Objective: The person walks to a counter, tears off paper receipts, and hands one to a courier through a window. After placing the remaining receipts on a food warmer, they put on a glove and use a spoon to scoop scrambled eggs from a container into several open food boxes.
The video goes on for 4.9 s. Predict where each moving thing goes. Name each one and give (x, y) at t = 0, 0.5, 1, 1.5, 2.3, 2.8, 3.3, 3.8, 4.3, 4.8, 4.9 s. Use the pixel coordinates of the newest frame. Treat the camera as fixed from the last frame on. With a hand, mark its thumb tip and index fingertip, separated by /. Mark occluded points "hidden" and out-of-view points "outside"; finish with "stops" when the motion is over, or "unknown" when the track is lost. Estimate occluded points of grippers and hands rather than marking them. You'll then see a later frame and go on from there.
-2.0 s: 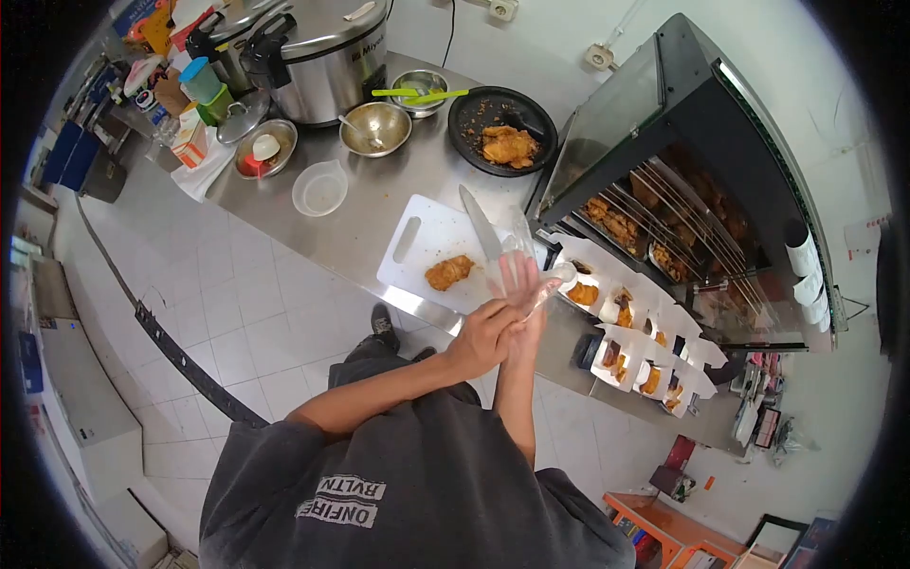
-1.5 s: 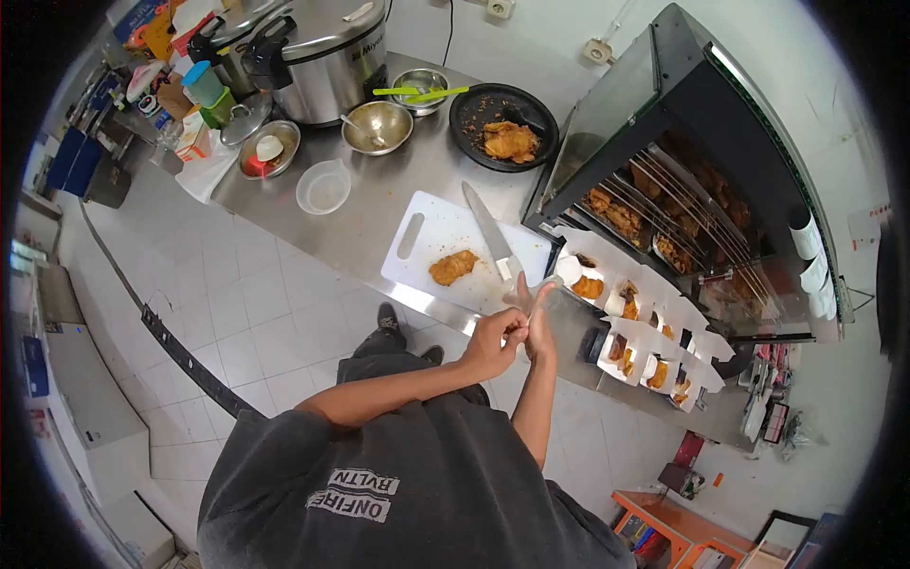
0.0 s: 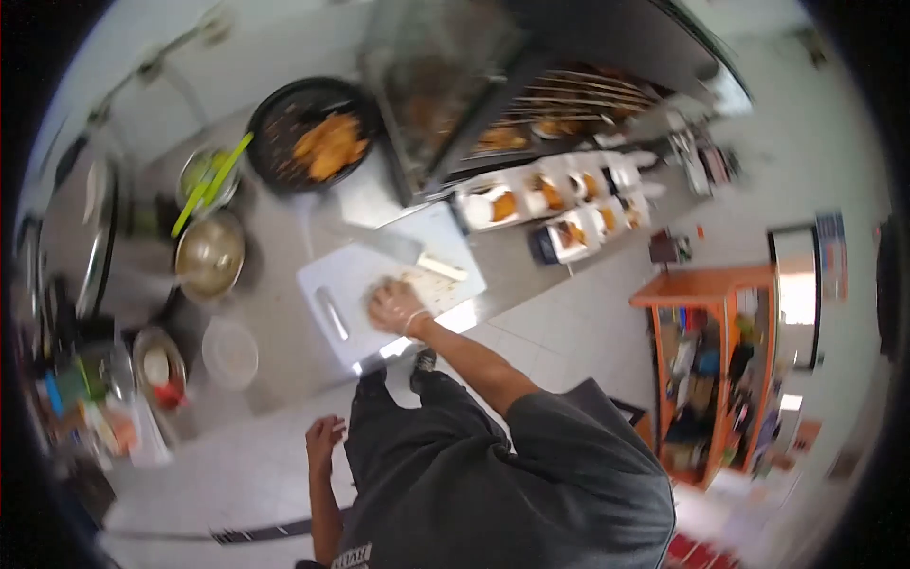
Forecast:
fried chicken piece: (387, 300) (427, 278) (675, 205) (639, 180) (625, 181) stops
black mesh food cover: hidden (662, 145) (662, 145) (662, 145) (662, 145) (662, 145) (666, 136) (682, 135) (676, 130) (699, 123) (704, 121)
left hand: (329, 413)/(337, 414) (386, 385)/(389, 386) (579, 294)/(572, 296) (645, 238)/(638, 237) (683, 221)/(676, 217) (702, 210)/(690, 206) (686, 157)/(673, 141) (686, 153)/(666, 139) (695, 172)/(680, 162) (688, 193)/(678, 189) (687, 194)/(678, 192)
right hand: (376, 314)/(375, 297) (424, 263)/(423, 270) (683, 192)/(671, 194) (637, 168)/(637, 177) (651, 185)/(647, 190) (664, 130)/(651, 132) (675, 129)/(661, 132) (689, 127)/(678, 127) (684, 126)/(677, 119) (699, 143)/(689, 137) (700, 144)/(694, 137)

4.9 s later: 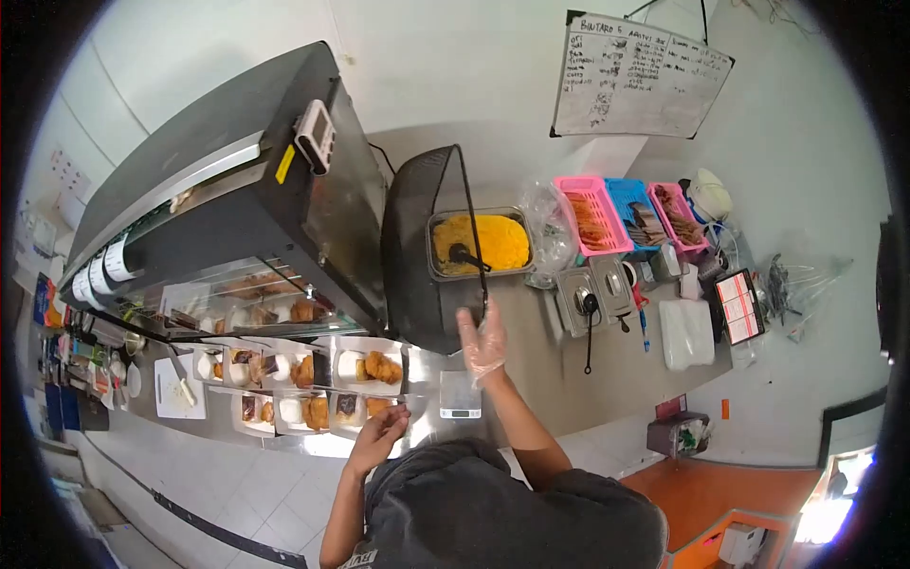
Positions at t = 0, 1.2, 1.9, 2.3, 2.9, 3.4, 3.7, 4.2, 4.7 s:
black serving spoon: (466, 256) (464, 257) (463, 282) (467, 269) (556, 326) (402, 351) (398, 350) (516, 361) (455, 248)
left hand: (407, 417)/(407, 407) (490, 288)/(495, 291) (474, 277)/(476, 276) (483, 280)/(484, 281) (441, 415)/(427, 401) (398, 452)/(384, 437) (404, 445)/(389, 428) (524, 387)/(523, 389) (482, 269)/(464, 270)
right hand: (468, 305)/(482, 287) (475, 244)/(473, 241) (480, 271)/(478, 267) (473, 256)/(483, 254) (536, 324)/(548, 330) (395, 365)/(394, 345) (397, 369)/(393, 348) (511, 346)/(513, 356) (456, 250)/(464, 225)

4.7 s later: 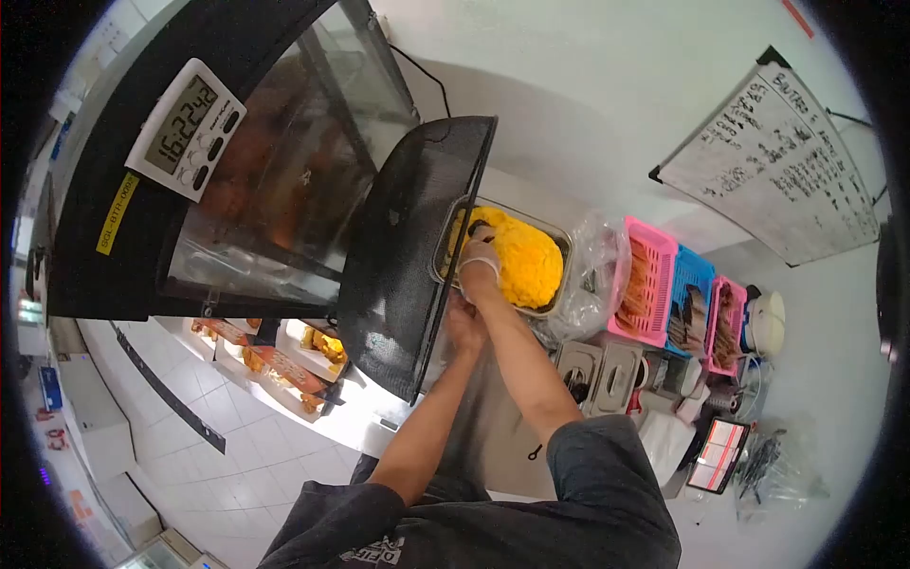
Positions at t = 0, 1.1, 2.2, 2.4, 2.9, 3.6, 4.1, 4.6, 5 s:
black serving spoon: (479, 229) hidden (294, 386) (310, 380) (509, 378) (466, 235) (462, 295) (456, 375) (451, 448)
left hand: (482, 296)/(461, 284) (482, 443)/(481, 427) (267, 469)/(277, 457) (268, 469)/(277, 455) (422, 438)/(434, 434) (492, 290)/(475, 288) (500, 297)/(488, 302) (415, 494)/(423, 466) (265, 396)/(248, 353)
right hand: (467, 252)/(491, 226) (511, 270)/(511, 265) (287, 393)/(302, 389) (309, 394)/(323, 382) (500, 383)/(506, 376) (461, 256)/(462, 236) (468, 267)/(476, 261) (548, 282)/(557, 292) (461, 458)/(459, 455)

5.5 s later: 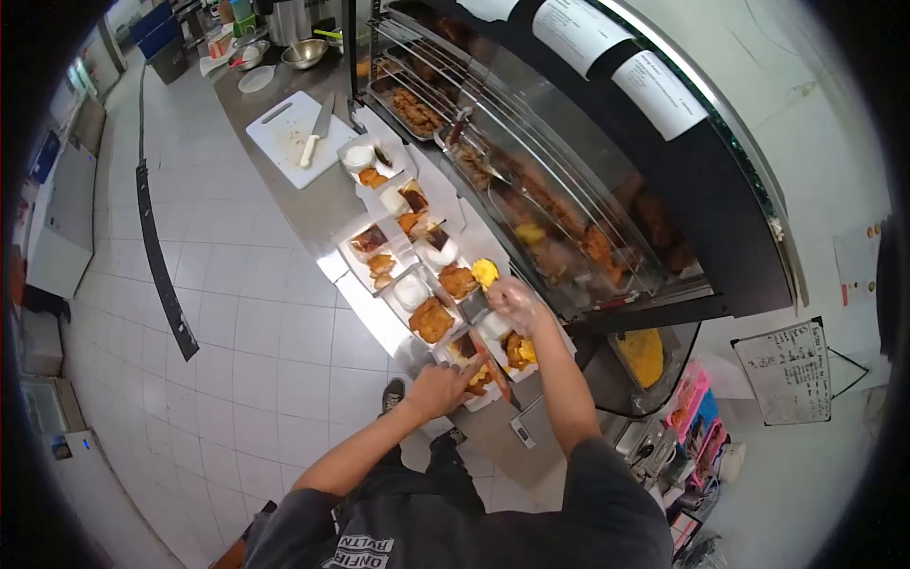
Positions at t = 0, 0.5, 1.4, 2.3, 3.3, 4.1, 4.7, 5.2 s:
black serving spoon: (488, 279) (481, 258) (646, 322) hidden (535, 431) (464, 335) (643, 383) (619, 318)
left hand: (473, 393)/(485, 348) (489, 388)/(494, 344) (639, 380)/(628, 383) (607, 364)/(595, 366) (476, 441)/(471, 453) (405, 433)/(405, 446) (614, 419)/(600, 432) (633, 361)/(623, 362)
right hand: (492, 288)/(492, 290) (480, 267)/(490, 246) (633, 332)/(642, 324) (615, 317)/(613, 314) (537, 435)/(543, 438) (458, 353)/(465, 358) (638, 390)/(645, 385) (600, 323)/(596, 317)

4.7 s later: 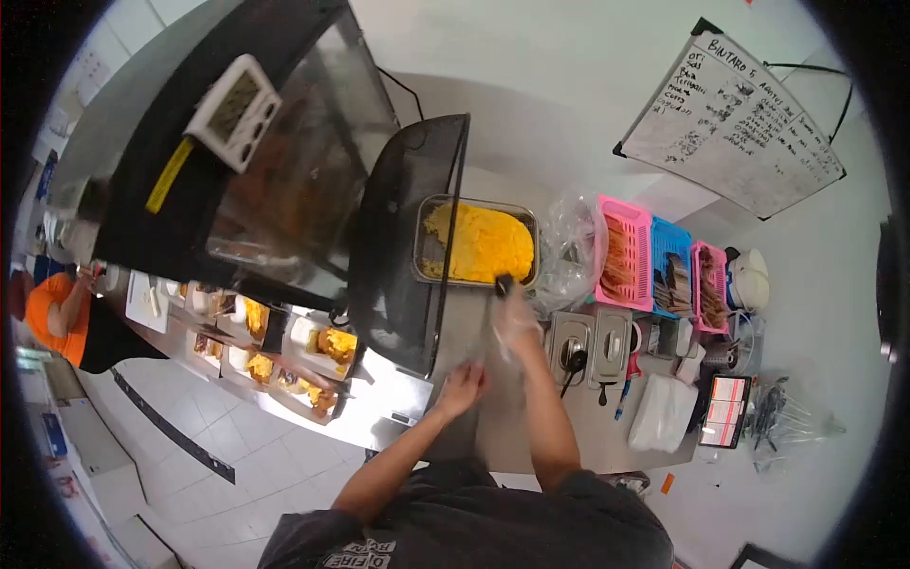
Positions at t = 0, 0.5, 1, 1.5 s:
black serving spoon: (505, 289) (454, 226) (479, 266) (510, 320)
left hand: (479, 359)/(479, 378) (471, 273)/(463, 280) (470, 277)/(459, 283) (455, 442)/(457, 433)
right hand: (500, 303)/(512, 288) (430, 250)/(427, 244) (435, 227)/(423, 231) (514, 335)/(517, 339)

